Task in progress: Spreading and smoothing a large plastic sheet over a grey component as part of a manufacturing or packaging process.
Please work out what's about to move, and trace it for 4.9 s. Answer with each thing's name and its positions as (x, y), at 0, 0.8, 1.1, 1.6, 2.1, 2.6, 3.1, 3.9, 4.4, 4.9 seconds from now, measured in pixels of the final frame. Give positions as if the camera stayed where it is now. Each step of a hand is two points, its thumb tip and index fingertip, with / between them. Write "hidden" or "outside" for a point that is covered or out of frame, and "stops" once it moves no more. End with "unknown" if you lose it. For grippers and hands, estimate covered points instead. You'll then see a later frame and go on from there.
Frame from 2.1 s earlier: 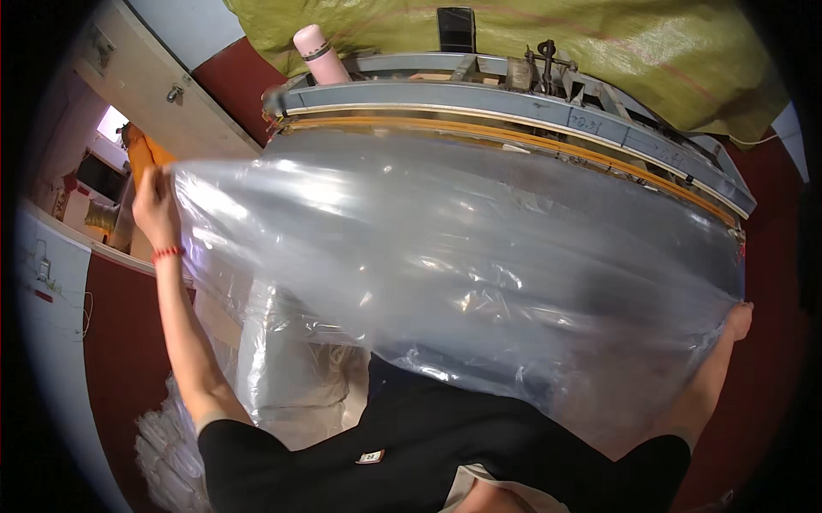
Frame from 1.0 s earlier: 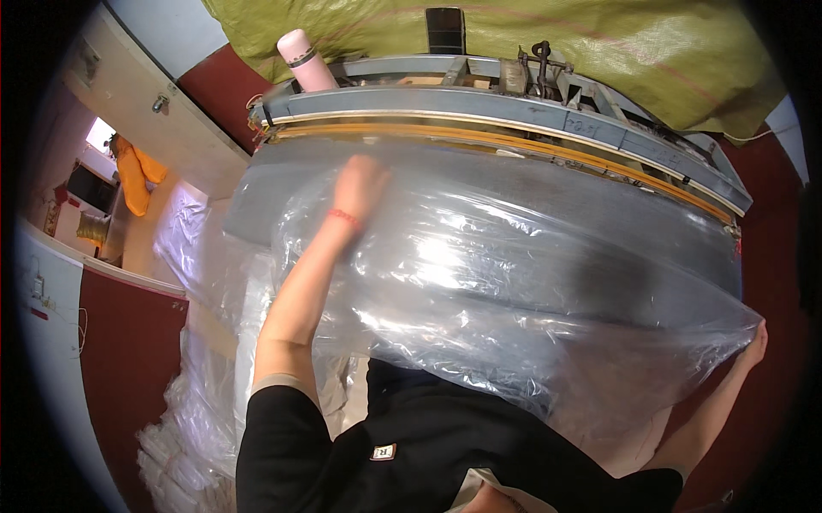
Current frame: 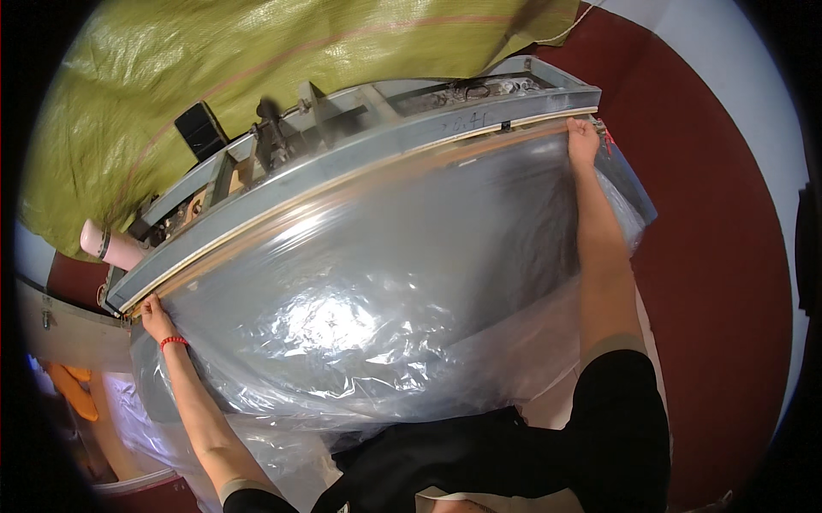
large clear plastic sheet: (385, 301) (362, 325) (311, 391) (313, 419) (355, 417) (365, 360) (438, 330) (485, 359) (422, 390) (411, 352)
left hand: (150, 295)/(154, 299) (155, 321)/(155, 319) (173, 391)/(171, 390) (225, 454)/(226, 451) (197, 453)/(199, 446) (150, 358)/(141, 350) (267, 305)/(276, 294) (405, 444)/(436, 444) (343, 458)/(341, 447) (479, 412)/(472, 361)
right hand: (570, 119)/(571, 124) (603, 132)/(602, 132) (564, 126)/(564, 110) (273, 328)/(282, 322) (697, 198)/(699, 204) (639, 185)/(645, 187) (643, 186)/(649, 190) (643, 184)/(645, 186) (634, 179)/(641, 183) (633, 178)/(639, 182)

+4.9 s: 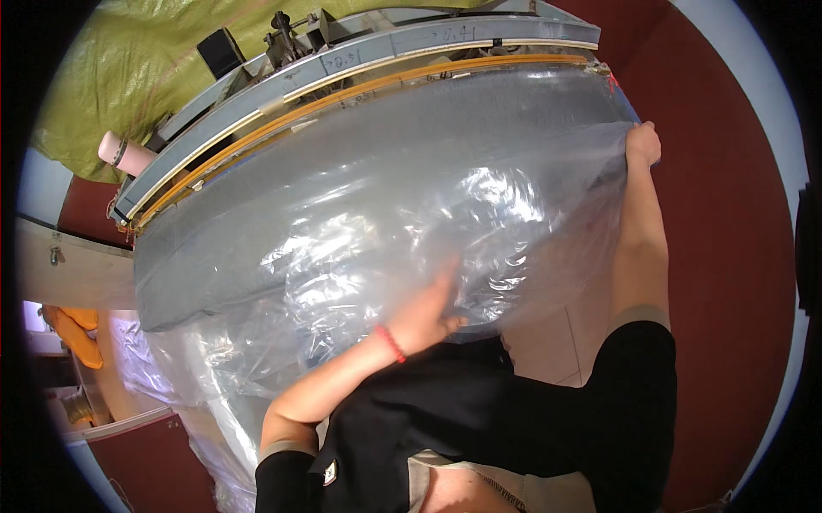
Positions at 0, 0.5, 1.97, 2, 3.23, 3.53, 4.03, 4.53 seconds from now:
large clear plastic sheet: (398, 256) (384, 264) (337, 288) (337, 288) (360, 226) (373, 216) (371, 208) (362, 212)
left hand: (457, 322)/(454, 263) (407, 325)/(420, 300) (247, 349)/(249, 349) (248, 353)/(250, 352) (151, 218)/(157, 218) (155, 212)/(159, 216) (152, 216)/(155, 217) (159, 222)/(164, 234)
right hand: (638, 125)/(646, 131) (640, 124)/(648, 130) (642, 124)/(649, 131) (642, 124)/(649, 130) (663, 100)/(659, 102) (586, 64)/(587, 70) (593, 64)/(595, 66) (635, 96)/(637, 97)

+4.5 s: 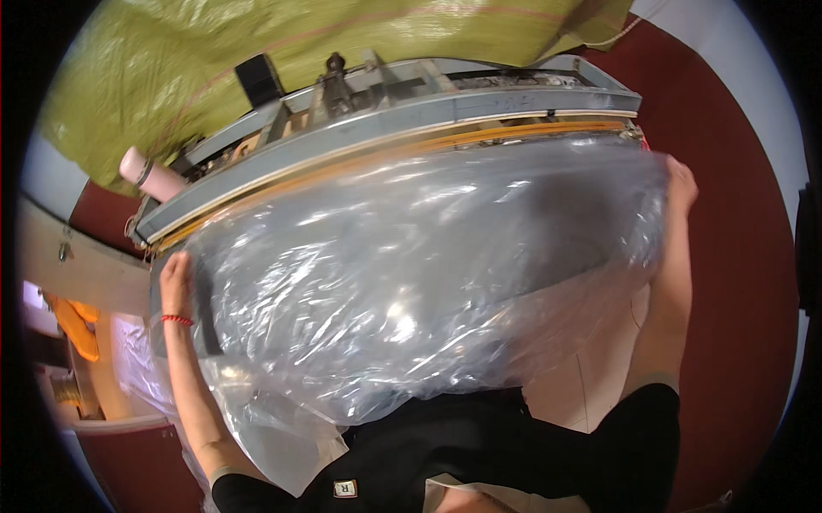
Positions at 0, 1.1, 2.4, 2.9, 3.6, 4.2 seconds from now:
large clear plastic sheet: (411, 282) (318, 376) (372, 310) (441, 293) (404, 378) (337, 333)
left hand: (183, 256)/(187, 269) (261, 313)/(249, 327) (160, 287)/(153, 284) (551, 351)/(557, 320) (235, 419)/(215, 366) (92, 309)/(83, 291)
right hand: (665, 161)/(666, 162) (280, 294)/(274, 294) (657, 184)/(662, 188) (655, 180)/(657, 187) (657, 182)/(659, 186) (660, 182)/(664, 186)

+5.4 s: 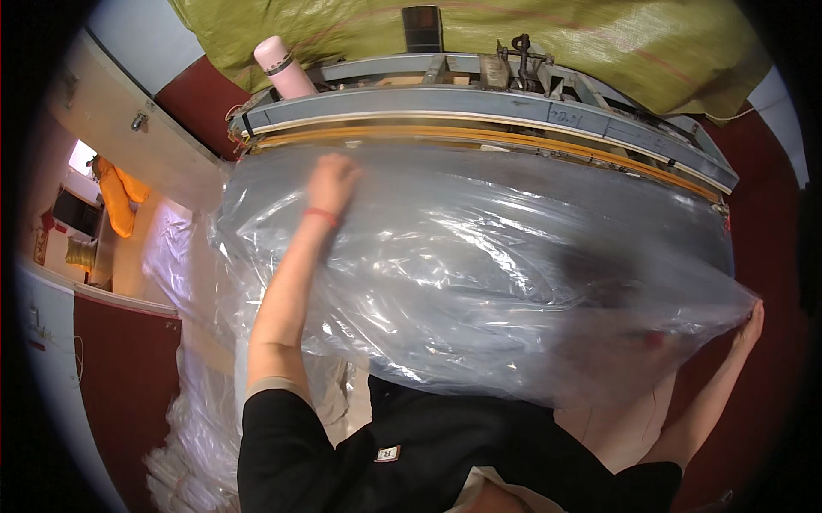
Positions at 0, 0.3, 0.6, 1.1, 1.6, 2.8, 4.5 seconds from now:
large clear plastic sheet: (456, 282) (505, 266) (514, 249) (505, 248) (452, 262) (482, 297) (474, 277)
left hand: (358, 172)/(352, 166) (301, 145)/(302, 149) (290, 135)/(290, 144) (287, 143)/(286, 145) (228, 193)/(225, 192) (411, 310)/(426, 302) (370, 158)/(364, 156)
right hand: (760, 303)/(757, 297) (736, 229)/(730, 233) (705, 191)/(703, 196) (716, 196)/(719, 197) (499, 174)/(504, 179) (702, 254)/(703, 259) (710, 271)/(710, 274)

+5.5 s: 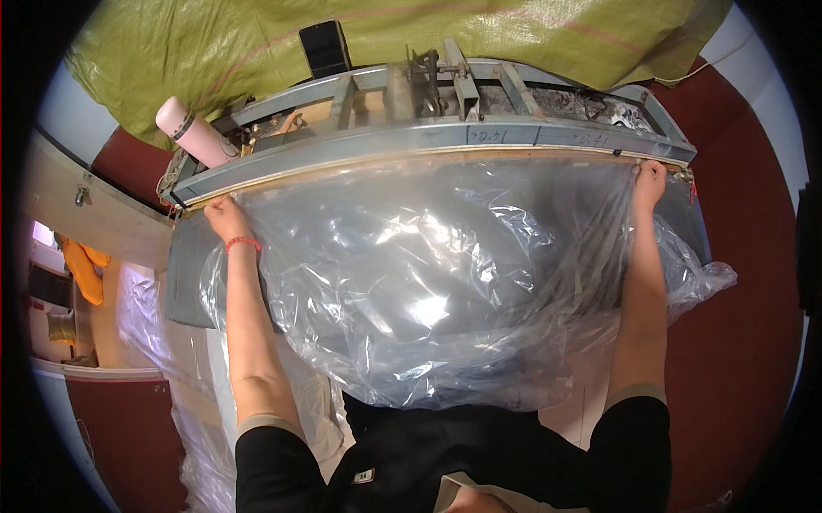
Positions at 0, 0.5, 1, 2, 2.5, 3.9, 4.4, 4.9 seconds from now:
large clear plastic sheet: (443, 282) (437, 300) (426, 356) (385, 291) (420, 319) (406, 303) (410, 310) (416, 323)
left hand: (224, 194)/(225, 198) (226, 220)/(216, 217) (286, 285)/(307, 277) (181, 253)/(146, 255) (187, 287)/(180, 286) (181, 320)/(175, 291) (275, 303)/(271, 275) (290, 252)/(284, 245)
right hand: (642, 159)/(645, 160) (666, 208)/(666, 221) (558, 226)/(557, 209) (707, 218)/(702, 217) (701, 236)/(702, 240) (700, 234)/(701, 239) (701, 234)/(700, 237) (737, 257)/(729, 250)

